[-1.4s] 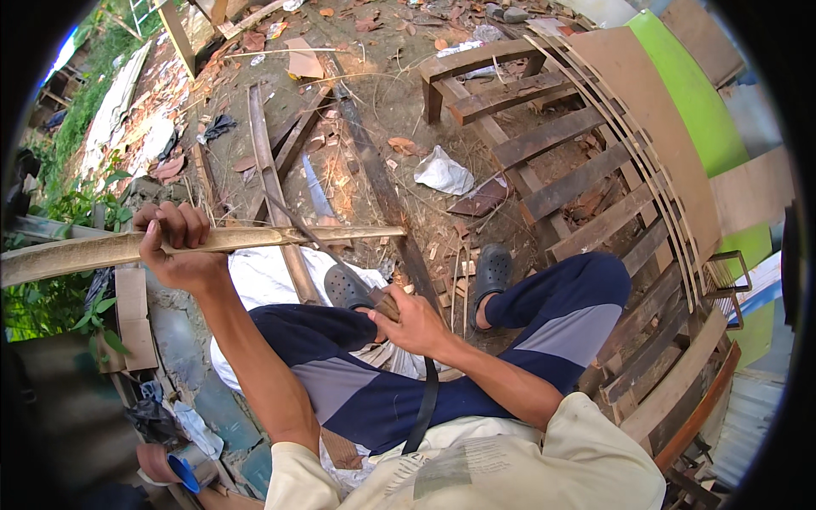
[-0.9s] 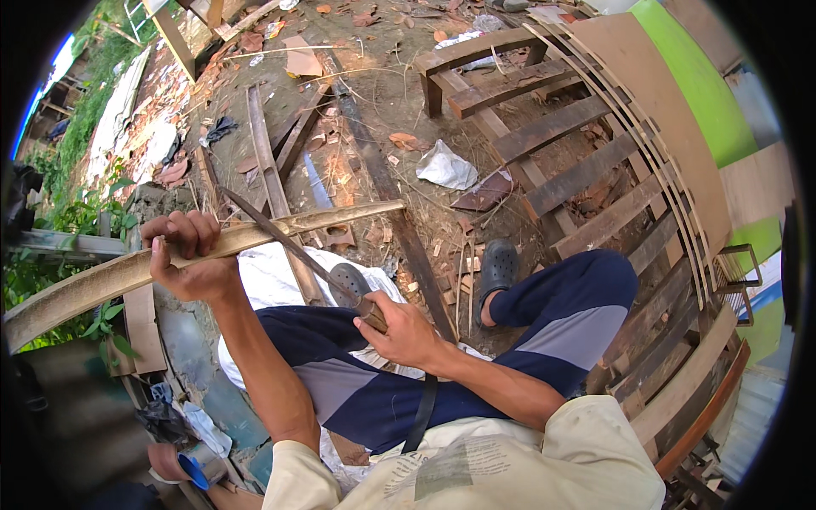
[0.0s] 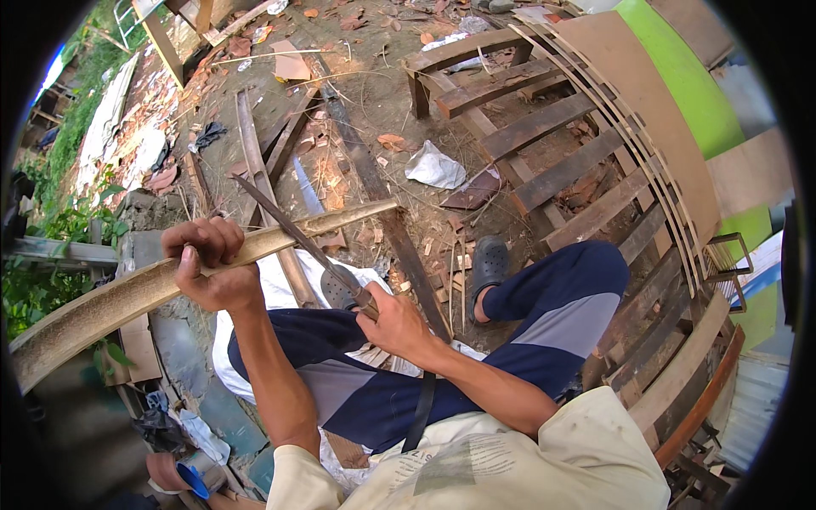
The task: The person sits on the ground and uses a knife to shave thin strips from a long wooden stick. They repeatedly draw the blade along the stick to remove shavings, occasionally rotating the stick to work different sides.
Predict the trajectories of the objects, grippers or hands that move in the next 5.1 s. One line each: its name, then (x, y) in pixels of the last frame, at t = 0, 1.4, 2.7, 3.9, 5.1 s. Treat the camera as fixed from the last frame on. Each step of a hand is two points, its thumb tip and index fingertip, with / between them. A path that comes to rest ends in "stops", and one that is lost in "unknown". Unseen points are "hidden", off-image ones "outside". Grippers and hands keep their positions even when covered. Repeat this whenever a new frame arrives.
long bamboo strip: (249, 247) (217, 265) (222, 262) (226, 254) (229, 233)
long-bladed knife: (312, 249) (275, 258) (270, 259) (364, 229) (359, 218)
left hand: (185, 251)/(196, 236) (140, 273)/(164, 273) (139, 272)/(161, 269) (138, 268)/(157, 266) (126, 243)/(146, 245)
right hand: (361, 312)/(370, 295) (337, 322)/(346, 304) (335, 324)/(342, 304) (393, 276)/(398, 267) (389, 265)/(395, 256)

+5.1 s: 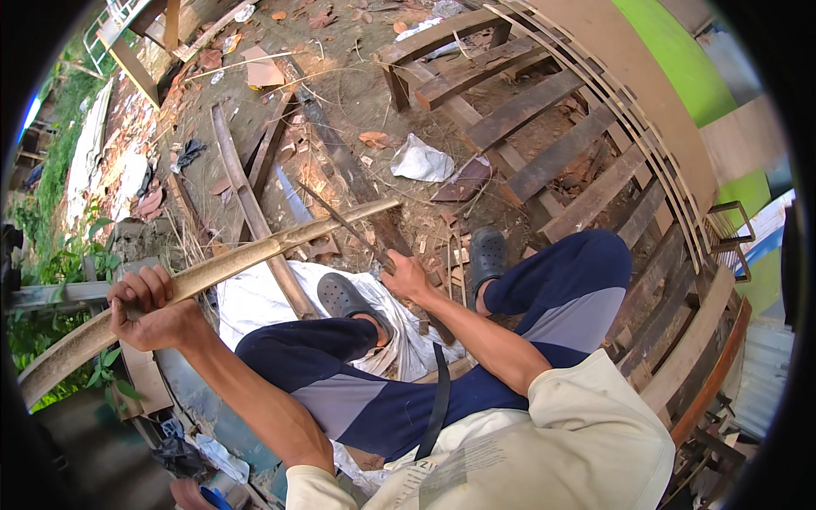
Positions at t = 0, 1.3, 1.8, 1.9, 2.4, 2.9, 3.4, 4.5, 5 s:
long bamboo strip: (210, 272) (207, 294) (217, 289) (218, 289) (214, 289) (214, 287) (217, 273) (230, 263) (224, 268)
long-bladed knife: (347, 227) (263, 273) (301, 247) (343, 231) (363, 227) (421, 230) (354, 219) (416, 223) (427, 224)
left hand: (111, 300)/(130, 298) (113, 356)/(147, 308) (111, 359)/(146, 311) (111, 361)/(146, 313) (110, 355)/(146, 309) (108, 353)/(143, 304) (98, 340)/(137, 294) (95, 330)/(130, 292) (98, 339)/(130, 299)
right hand: (383, 271)/(388, 262) (348, 320)/(349, 302) (367, 296)/(369, 282) (387, 279)/(390, 269) (403, 273)/(409, 264) (437, 257)/(440, 251) (405, 256)/(407, 247) (427, 251)/(433, 244) (439, 247)/(443, 244)

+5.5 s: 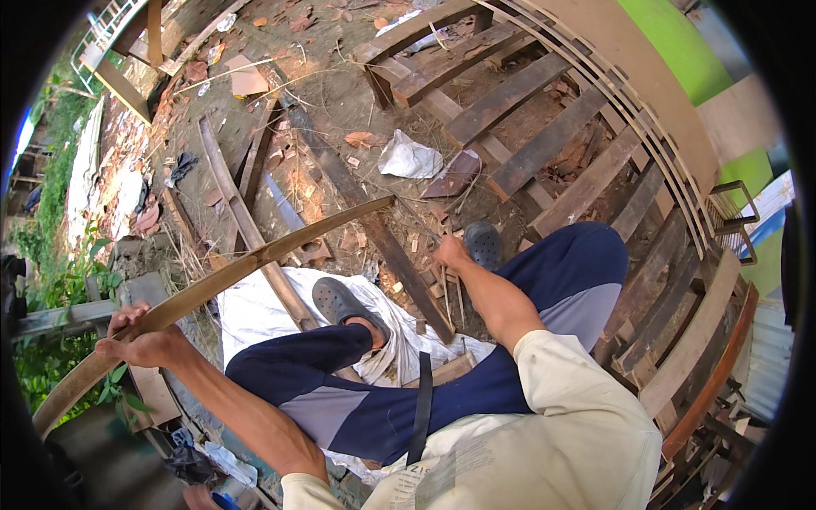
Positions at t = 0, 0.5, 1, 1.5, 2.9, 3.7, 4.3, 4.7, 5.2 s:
long bamboo strip: (210, 284) (190, 299) (193, 309) (198, 303) (178, 341) (198, 305) stops
long-bladed knife: (422, 223) (400, 226) (383, 233) (364, 234) (373, 254) (264, 275) (284, 264) (363, 244) (396, 247)
left hand: (97, 357)/(122, 321) (110, 390)/(128, 318) (116, 394)/(137, 328) (109, 389)/(132, 328) (132, 413)/(118, 334) (124, 324)/(144, 317) stops
right hand: (437, 257)/(441, 250) (409, 245)/(415, 240) (407, 266)/(411, 259) (405, 271)/(405, 261) (389, 280)/(395, 273) (330, 308)/(333, 296) (342, 297)/(347, 286) (397, 278)/(401, 269) (418, 279)/(421, 273)

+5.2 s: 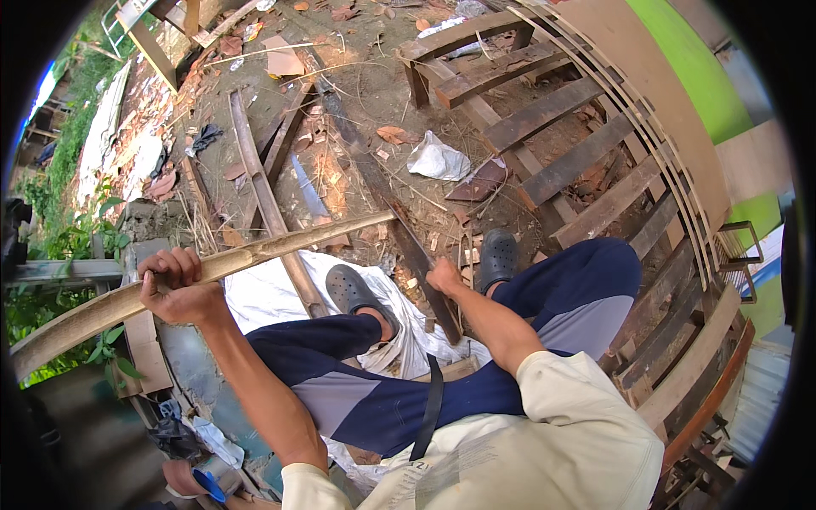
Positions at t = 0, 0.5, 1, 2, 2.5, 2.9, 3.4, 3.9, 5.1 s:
long bamboo strip: (213, 268) (189, 289) (224, 257) (305, 137) (330, 240) (343, 247) (345, 254) (346, 238) (341, 234)
long-bladed knife: (416, 242) (418, 189) (362, 225) (411, 146) (377, 160) (356, 167) (325, 341) (326, 301) (335, 282)
left hand: (142, 273)/(158, 267) (125, 293)/(140, 287) (133, 246)/(167, 231) (355, 196)/(359, 187) (314, 201)/(337, 202) (332, 202)/(351, 203) (334, 203)/(353, 202) (339, 188)/(352, 188) (340, 192)/(356, 192)
right hand: (433, 276)/(436, 271) (444, 219)/(453, 203) (412, 290)/(409, 269) (405, 241)/(412, 228) (428, 219)/(444, 209) (409, 246)/(424, 230) (423, 323)/(417, 310) (420, 293)/(426, 281) (420, 267)/(428, 256)

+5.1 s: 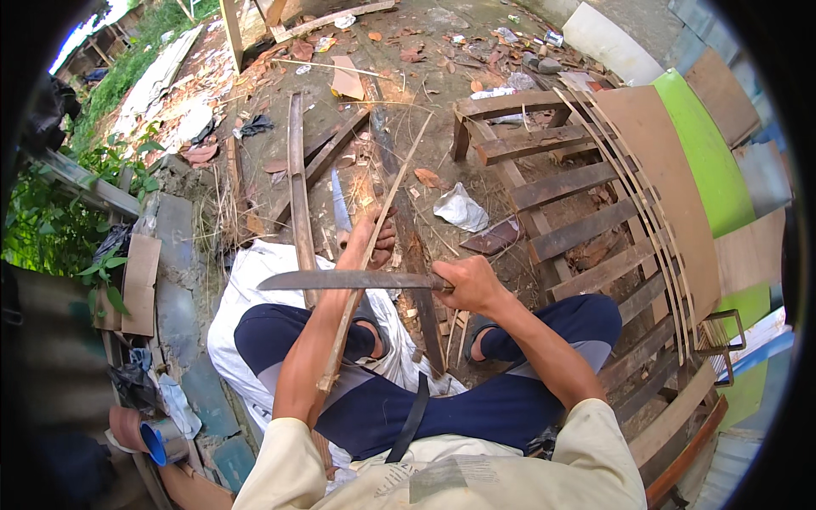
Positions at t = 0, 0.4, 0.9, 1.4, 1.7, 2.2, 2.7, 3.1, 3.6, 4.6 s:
long bamboo strip: (372, 242) (379, 244) (359, 257) (360, 253) (332, 246) (288, 226) (255, 222) (225, 228) (224, 241) (235, 219)
long-bladed knife: (360, 279) (401, 211) (390, 213) (412, 195) (401, 197) (405, 197) (394, 194) (358, 202) (313, 221) (406, 237)
left hand: (383, 207)/(396, 211) (388, 217)/(403, 215) (371, 226)/(391, 228) (369, 230)/(388, 232) (347, 213)/(366, 220) (287, 230)/(287, 203) (237, 256)/(271, 198) (168, 276)/(212, 218) (188, 277)/(231, 234) (100, 255)/(156, 219)
right hand: (435, 286)/(446, 277) (451, 249)/(461, 241) (446, 248)/(452, 239) (457, 233)/(462, 224) (446, 242)/(451, 232) (428, 237)/(436, 234) (425, 245)/(435, 240) (388, 260)/(406, 258) (370, 274)/(384, 269) (425, 279)/(433, 272)

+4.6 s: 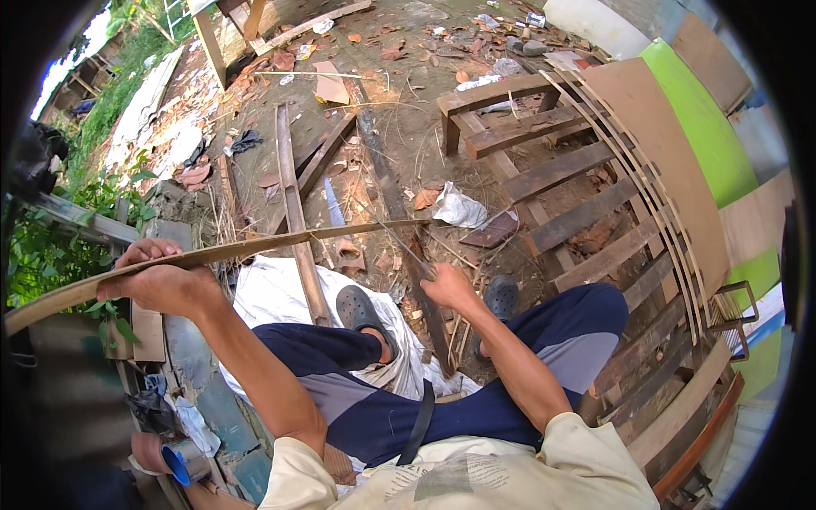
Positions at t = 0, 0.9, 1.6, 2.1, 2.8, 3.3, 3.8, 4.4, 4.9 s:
long bamboo strip: (219, 252) (206, 263) (214, 264) (226, 261) (233, 259) (230, 262) (234, 252) (226, 264) (235, 273)
long-bladed knife: (400, 242) (297, 262) (363, 248) (408, 258) (338, 256) (325, 263) (324, 256) (315, 262) (306, 270)
left hand: (98, 304)/(145, 263) (143, 278)/(166, 259) (140, 283)/(168, 260) (138, 282)/(160, 259) (138, 279)/(157, 257) (132, 284)/(156, 260) (131, 275)/(161, 244) (139, 268)/(173, 271) (157, 266)/(182, 284)
right hand: (424, 283)/(431, 275) (352, 328)/(365, 320) (396, 302)/(404, 297) (423, 297)/(429, 296) (377, 312)/(386, 307) (373, 314)/(383, 308) (370, 310)/(381, 305) (358, 318)/(369, 316) (362, 329)/(372, 319)

